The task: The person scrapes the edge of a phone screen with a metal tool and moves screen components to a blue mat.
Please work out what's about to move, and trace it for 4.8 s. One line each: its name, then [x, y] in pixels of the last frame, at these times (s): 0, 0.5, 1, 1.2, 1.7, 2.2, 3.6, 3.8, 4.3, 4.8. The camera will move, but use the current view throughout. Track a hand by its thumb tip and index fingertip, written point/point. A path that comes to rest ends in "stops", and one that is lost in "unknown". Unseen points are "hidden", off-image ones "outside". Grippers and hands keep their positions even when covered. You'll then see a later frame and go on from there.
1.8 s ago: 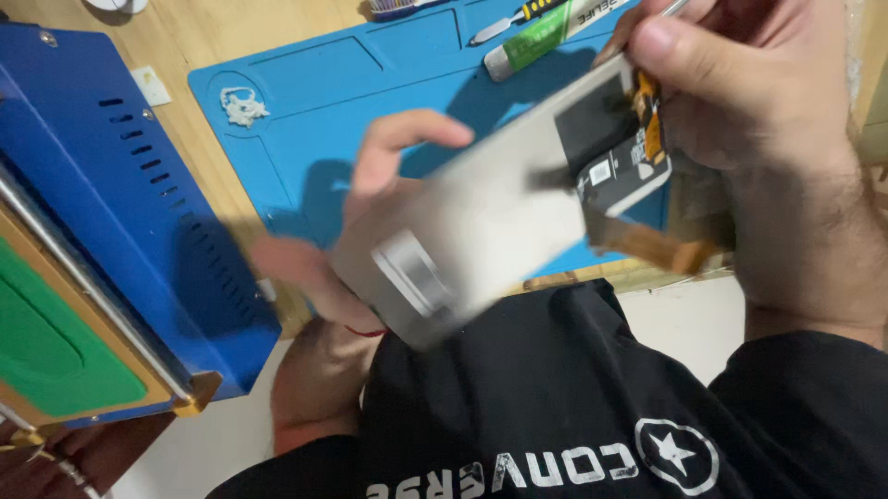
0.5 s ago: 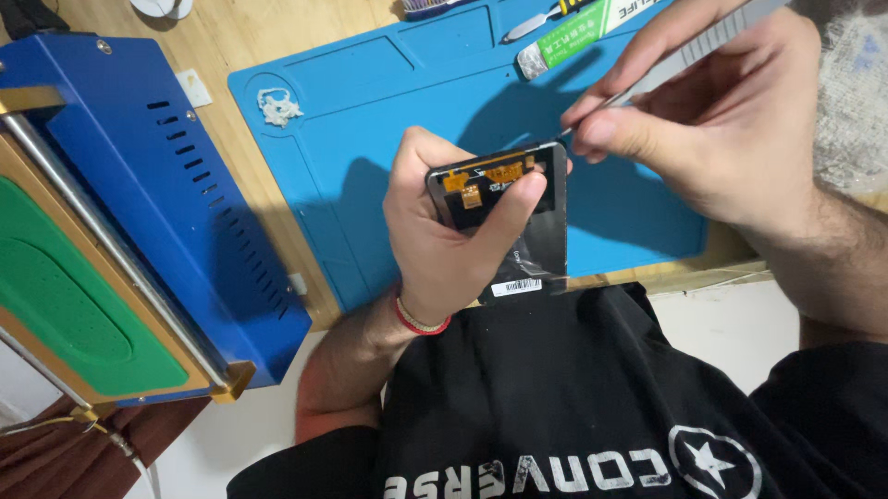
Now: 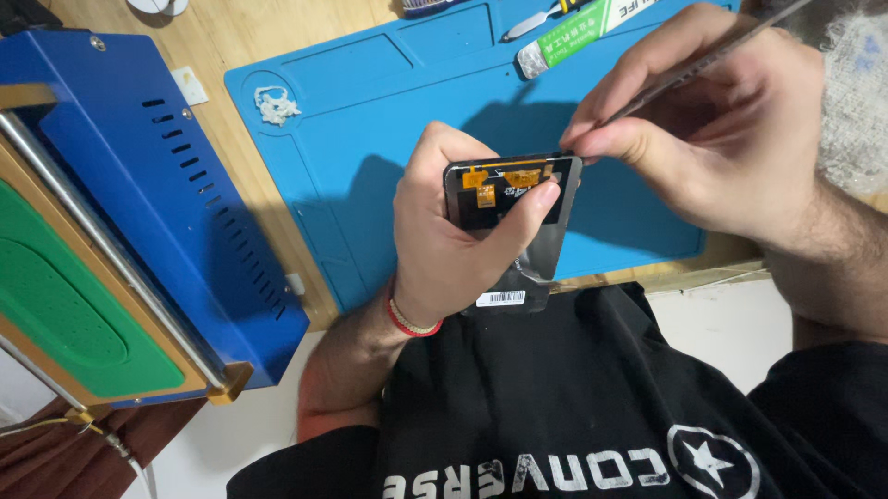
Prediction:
black phone screen with flex cable: [516, 222] [516, 222] [522, 222] [524, 221] [519, 223] [499, 220] [441, 160] [442, 156] [390, 170] [381, 184]
metal scalpel: [687, 73] [669, 70] [676, 67] [675, 67] [671, 68] [644, 67] [519, 147] stops
small black screen fragment: hidden hidden hidden hidden hidden hidden hidden hidden [561, 223] [580, 171]
left hand: [548, 187]/[492, 182] [547, 186]/[493, 184] [548, 187]/[503, 189] [553, 188]/[507, 190] [547, 198]/[498, 187] [525, 201]/[467, 183] [523, 269]/[546, 272] [529, 275]/[553, 272] [547, 267]/[515, 278] [524, 318]/[525, 288]
right hand: [575, 136]/[604, 101] [578, 138]/[610, 89] [591, 141]/[618, 91] [596, 142]/[622, 88] [588, 150]/[619, 103] [578, 152]/[595, 100] [615, 255]/[580, 256] [644, 255]/[582, 251] [577, 228]/[573, 222] [597, 49]/[616, 66]

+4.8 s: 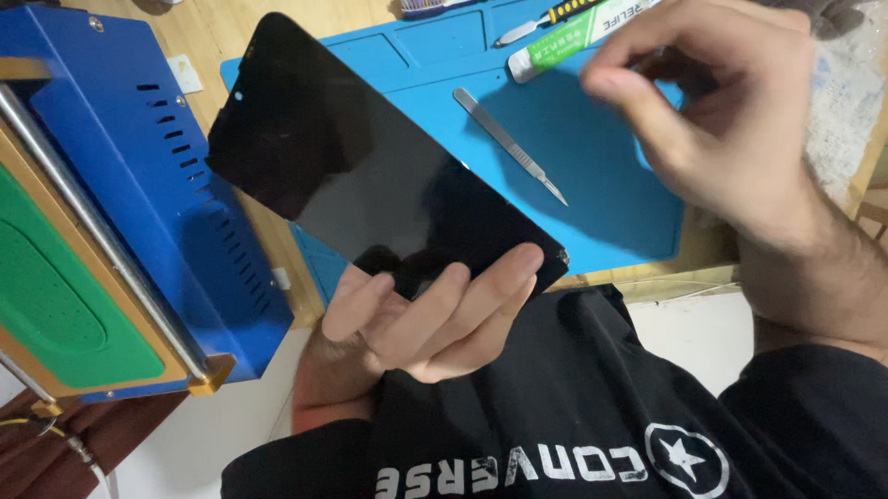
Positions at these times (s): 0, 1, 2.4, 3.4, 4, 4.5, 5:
black phone screen with flex cable: [382, 173] [443, 174] [282, 117] [294, 102] [299, 108] [298, 108] [311, 112]
small black screen fragment: [568, 165] [605, 69] [607, 70] hidden hidden hidden [581, 174]
left hand: [514, 304]/[514, 277] [568, 304]/[542, 280] [396, 172]/[378, 160] [399, 163]/[373, 148] [403, 161]/[373, 144] [406, 161]/[375, 144] [413, 162]/[400, 167]
right hand: [583, 59]/[601, 76] [580, 203]/[543, 190] [626, 77]/[626, 64] [607, 100]/[605, 97] [573, 222]/[559, 187] [595, 221]/[597, 202] [583, 170]/[587, 161]

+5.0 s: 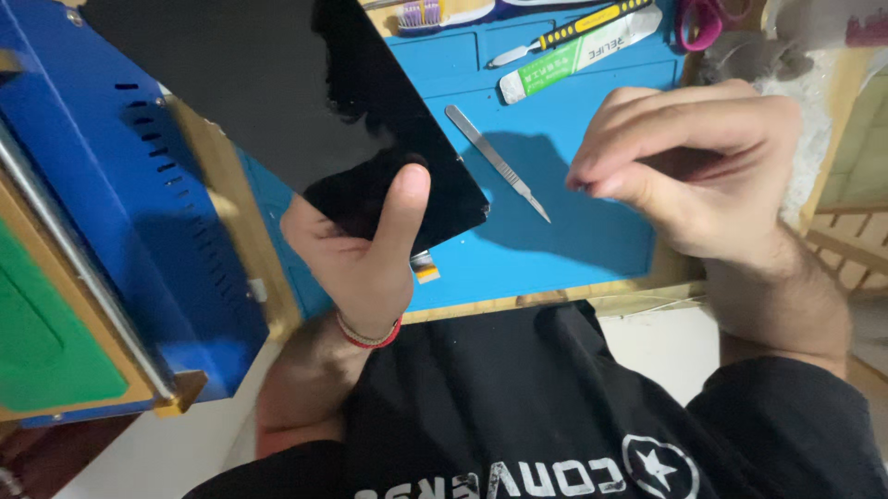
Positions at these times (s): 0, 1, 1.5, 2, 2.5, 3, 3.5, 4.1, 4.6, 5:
black phone screen with flex cable: [312, 114] [318, 97] [328, 95] [322, 105] [325, 109] [314, 114] [355, 131] [383, 128] stops
metal scalpel: [497, 162] [497, 162] [497, 162] [497, 162] [497, 162] [497, 162] [497, 162] [541, 146] [602, 123] [620, 120]
small black screen fragment: [583, 187] [702, 240] [744, 268] hidden hidden hidden [568, 75] stops
left hand: [415, 169]/[400, 174] [428, 167]/[417, 166] [424, 168]/[408, 166] [430, 170]/[410, 186] [429, 173]/[415, 162] [420, 171]/[403, 153] [410, 160]/[400, 167] [413, 154]/[374, 208] [445, 170]/[403, 127] [452, 174]/[416, 149]
right hand: [583, 183]/[585, 175] [686, 240]/[692, 239] [734, 260]/[740, 256] [619, 239]/[634, 227] [617, 221]/[631, 217] [580, 64]/[588, 76] [528, 166]/[549, 154] [516, 205]/[527, 200] [577, 165]/[593, 142] [552, 172]/[577, 142]

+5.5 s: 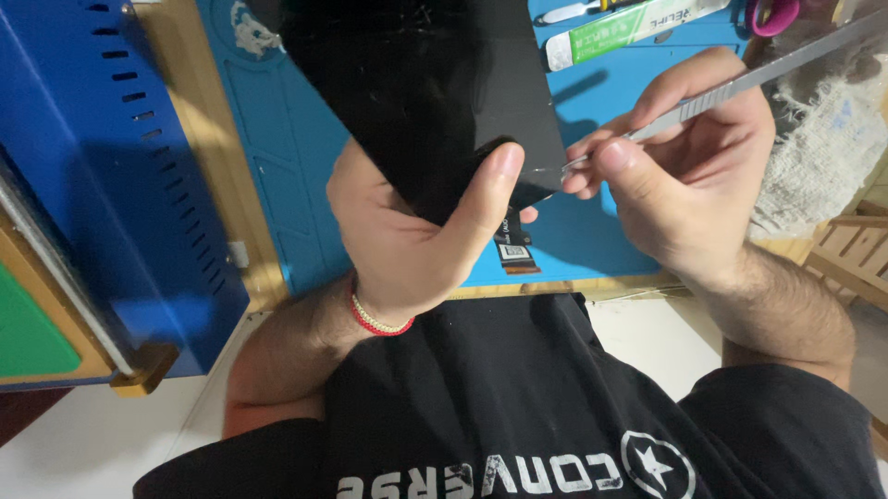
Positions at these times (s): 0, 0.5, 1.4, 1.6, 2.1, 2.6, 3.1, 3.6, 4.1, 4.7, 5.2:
black phone screen with flex cable: [430, 76] [432, 71] [447, 78] [454, 83] [439, 81] [440, 81] [439, 82] [339, 107] [334, 116] [318, 138] [344, 90]
metal scalpel: [710, 100] [710, 117] [707, 111] [703, 111] [705, 107] [701, 110] [708, 115] [715, 168] [714, 164] [705, 168] [574, 135]
left hand: [514, 154]/[487, 155] [501, 133]/[464, 90] [508, 148]/[472, 117] [513, 153]/[476, 132] [510, 149]/[471, 119] [508, 152]/[469, 127] [511, 153]/[483, 140] [517, 213]/[500, 185] [522, 205]/[496, 189] [518, 200]/[506, 189] [478, 153]/[426, 108]
right hand: [605, 143]/[644, 118] [604, 144]/[644, 125] [590, 171]/[637, 141] [587, 182]/[632, 151] [595, 157]/[640, 134] [587, 169]/[619, 148] [587, 157]/[617, 154] [596, 178]/[632, 171] [608, 195]/[627, 177] [592, 190]/[614, 173] [547, 200]/[575, 202]

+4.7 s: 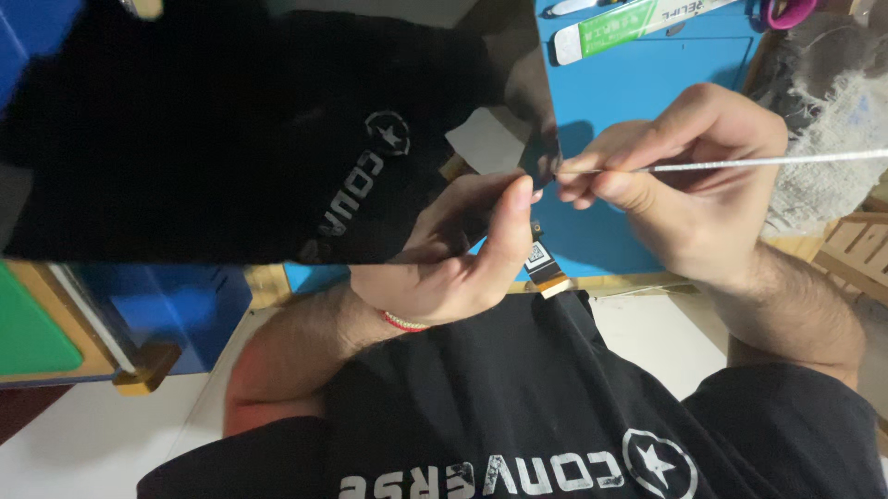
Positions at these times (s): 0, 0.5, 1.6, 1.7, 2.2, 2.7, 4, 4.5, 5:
black phone screen with flex cable: [319, 132] [346, 81] [442, 73] [435, 72] [452, 72] [479, 67] [496, 71] [510, 77] [471, 66]
metal scalpel: [721, 164] [583, 129] [564, 173] stops
left hand: [524, 196]/[512, 184] [485, 148]/[431, 100] [531, 148]/[506, 164] [526, 148]/[493, 145] [531, 150]/[491, 156] [533, 138]/[501, 138] [538, 144]/[496, 129] [545, 152]/[499, 143] [526, 129]/[481, 109]
right hand: [602, 186]/[625, 168] [554, 196]/[583, 198] [582, 126]/[576, 145] [577, 106]/[583, 114] [561, 172]/[576, 176] [569, 184]/[571, 185] [562, 196]/[569, 197] [566, 201]/[572, 212] [571, 184]/[582, 193]

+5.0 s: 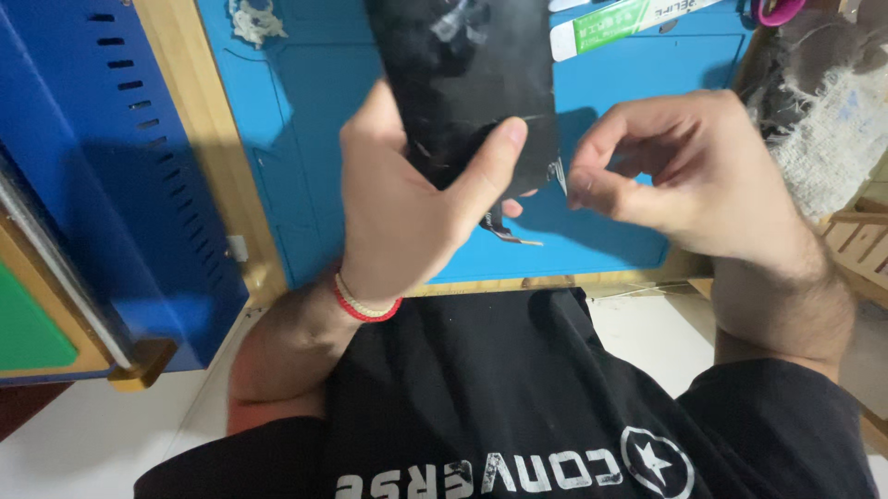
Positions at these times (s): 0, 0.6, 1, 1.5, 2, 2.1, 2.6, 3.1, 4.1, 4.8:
black phone screen with flex cable: [469, 67] [482, 68] [466, 66] [474, 69] [395, 51] [411, 51] [417, 64] [428, 70] [426, 67] [435, 63]
metal scalpel: [559, 173] [559, 173] [559, 173] [559, 173] [559, 173] [559, 173] [559, 173] [599, 146] [698, 79] [723, 119]
left hand: [523, 127]/[479, 108] [531, 135]/[487, 126] [525, 130]/[483, 130] [528, 133]/[485, 123] [464, 91]/[426, 84] [477, 97]/[438, 76] [491, 124]/[451, 93] [507, 139]/[457, 98] [509, 130]/[468, 100] [502, 118]/[457, 67]
right hand: [567, 183]/[578, 191] [550, 180]/[564, 191] [549, 168]/[562, 175] [559, 178]/[573, 183] [582, 103]/[594, 115] [618, 53]/[627, 71] [730, 24]/[697, 15] [566, 155]/[566, 143] [647, 126]/[665, 97] [623, 143]/[626, 127]

